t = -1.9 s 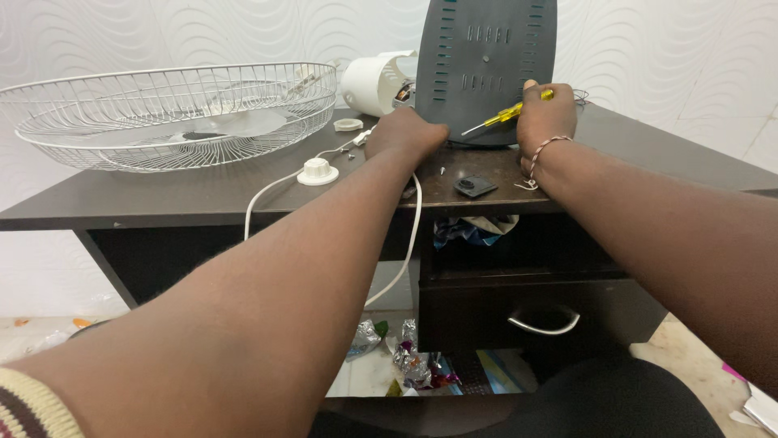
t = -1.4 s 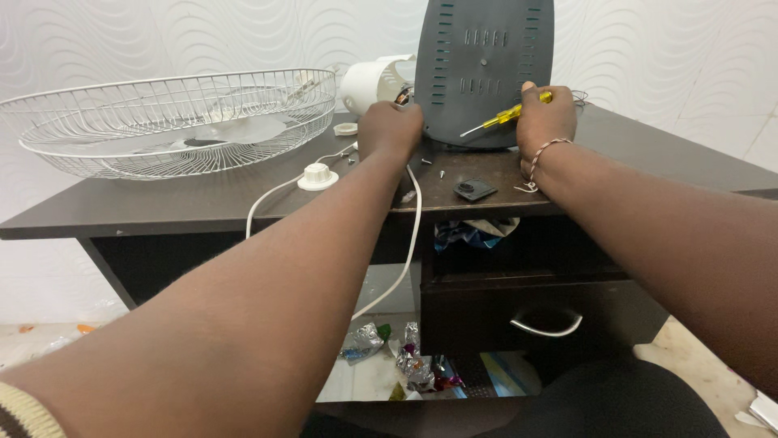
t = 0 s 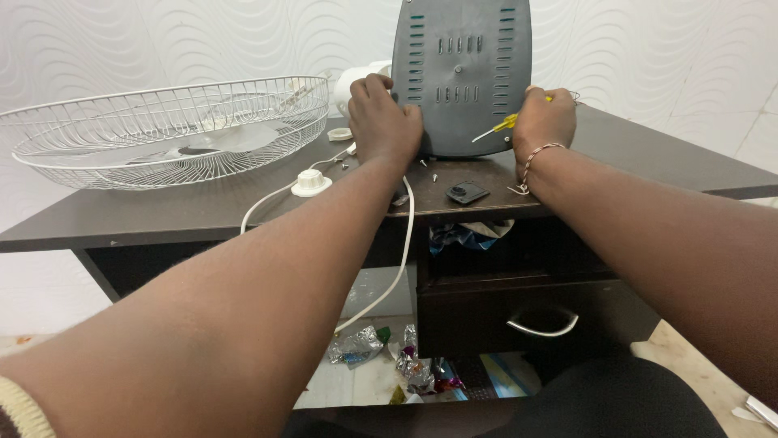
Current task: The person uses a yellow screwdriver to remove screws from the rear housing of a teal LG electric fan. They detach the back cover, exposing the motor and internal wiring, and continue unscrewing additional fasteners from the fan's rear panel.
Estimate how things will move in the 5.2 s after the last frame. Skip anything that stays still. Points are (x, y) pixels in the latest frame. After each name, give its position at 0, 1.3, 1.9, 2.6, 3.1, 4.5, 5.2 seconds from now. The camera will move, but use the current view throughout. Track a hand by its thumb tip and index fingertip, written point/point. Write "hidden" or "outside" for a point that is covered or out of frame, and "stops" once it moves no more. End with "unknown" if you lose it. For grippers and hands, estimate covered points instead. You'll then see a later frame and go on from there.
yellow screwdriver: (508, 122) (510, 121) (492, 150) (501, 162) (533, 118) (558, 142) (553, 151)
left hand: (406, 110)/(384, 85) (426, 110)/(391, 89) (421, 99)/(367, 79) (421, 108)/(375, 59) (401, 100)/(375, 77) (494, 119)/(514, 69) (523, 97)/(543, 9)
right hand: (533, 88)/(534, 101) (552, 90)/(539, 109) (504, 122)/(498, 138) (505, 136)/(492, 153) (564, 106)/(533, 114) (555, 126)/(550, 131) (550, 136)/(547, 155)

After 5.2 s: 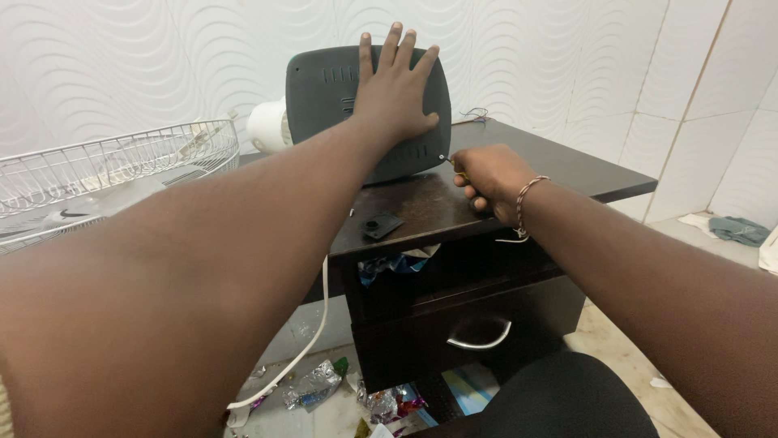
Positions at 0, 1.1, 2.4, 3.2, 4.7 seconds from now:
left hand: (430, 123)/(433, 46) (439, 142)/(453, 68) (439, 142)/(456, 74) (434, 148)/(451, 82) (429, 147)/(439, 48)
right hand: (455, 158)/(456, 175) (454, 158)/(453, 176) (456, 157)/(456, 174) (464, 163)/(459, 170) (460, 168)/(469, 188)

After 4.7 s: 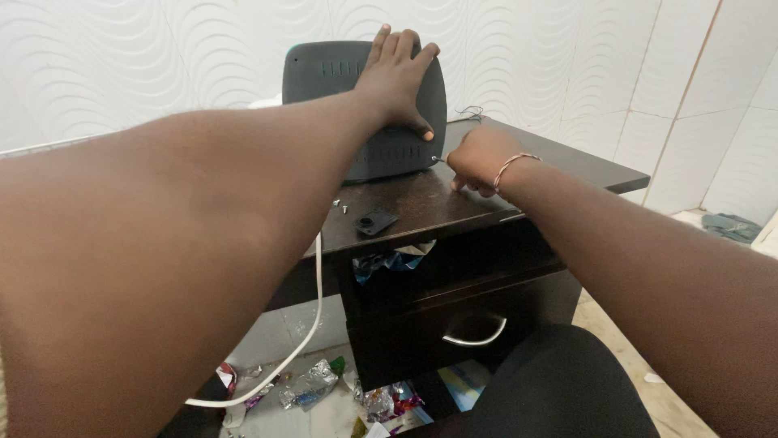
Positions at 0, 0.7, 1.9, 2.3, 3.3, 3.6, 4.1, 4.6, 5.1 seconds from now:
right hand: (454, 164)/(464, 184) (441, 154)/(441, 176) (446, 157)/(438, 162) (429, 158)/(432, 167) (429, 156)/(430, 169) (464, 196)/(451, 188) (446, 169)/(452, 168) (440, 165)/(455, 175) (440, 158)/(433, 173)

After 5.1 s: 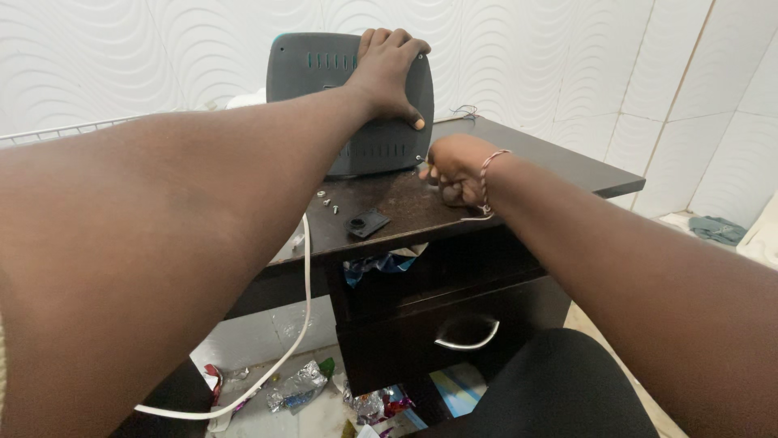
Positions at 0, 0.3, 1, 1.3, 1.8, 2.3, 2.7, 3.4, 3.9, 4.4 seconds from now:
right hand: (433, 158)/(425, 173) (428, 176)/(440, 192) (427, 165)/(428, 178) (435, 186)/(447, 186) (425, 163)/(439, 181) (429, 159)/(418, 166) (429, 167)/(427, 175) (428, 146)/(421, 154) (426, 171)/(438, 169) (438, 169)/(434, 168)

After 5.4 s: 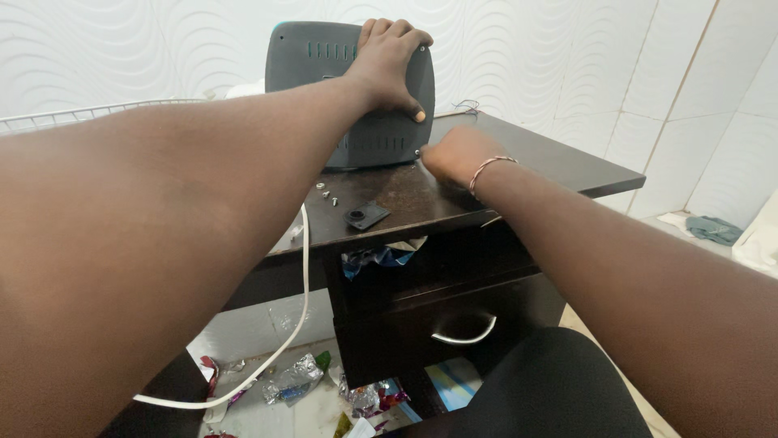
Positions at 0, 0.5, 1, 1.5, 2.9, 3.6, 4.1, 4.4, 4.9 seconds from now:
yellow screwdriver: hidden hidden (426, 154) (434, 135) (416, 143) (427, 126) (430, 128) (423, 132) (411, 145)
small silver screw: (417, 152) (418, 150) (417, 151) hidden hidden hidden (406, 148) (396, 152) (380, 167)
left hand: (415, 118)/(429, 41) (417, 117)/(429, 38) (415, 116)/(428, 38) (419, 113)/(431, 34) (416, 113)/(428, 35) (417, 108)/(428, 32) (394, 98)/(403, 56) (381, 163)/(385, 154) (377, 167)/(379, 160)
right hand: (426, 153)/(453, 157) (443, 188)/(449, 180) (432, 157)/(441, 157) (420, 153)/(445, 158) (412, 151)/(426, 144) (412, 140)/(420, 131) (411, 147)/(420, 133) (404, 152)/(413, 138) (397, 161)/(402, 154)

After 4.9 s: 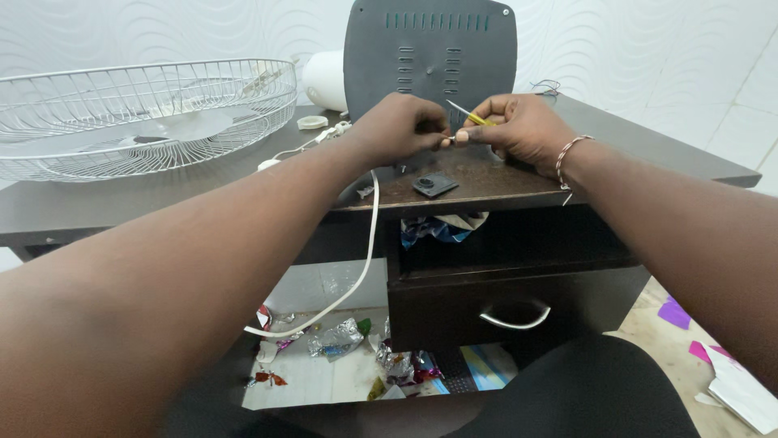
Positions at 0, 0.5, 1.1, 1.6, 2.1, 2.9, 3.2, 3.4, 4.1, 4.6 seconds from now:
yellow screwdriver: (479, 120) (478, 120) (490, 108) (483, 100) (478, 99) (531, 56) (526, 13) (527, 21) (530, 31) (531, 17)
small silver screw: (451, 139) (399, 159) (406, 146) stops
left hand: (439, 142)/(441, 135) (391, 155)/(401, 151) (407, 107)/(415, 105) (426, 39)/(436, 16) (465, 45)/outside (480, 46)/(488, 7) (478, 52)/(493, 9) (480, 54)/(492, 15) stops
right hand: (462, 137)/(467, 130) (458, 138)/(469, 137) (501, 106)/(493, 97) (470, 126)/(473, 85) (453, 137)/(472, 82) (514, 38)/(514, 38) (506, 9)/outside (514, 16)/(523, 9) (515, 22)/(519, 27) (512, 19)/(516, 21)

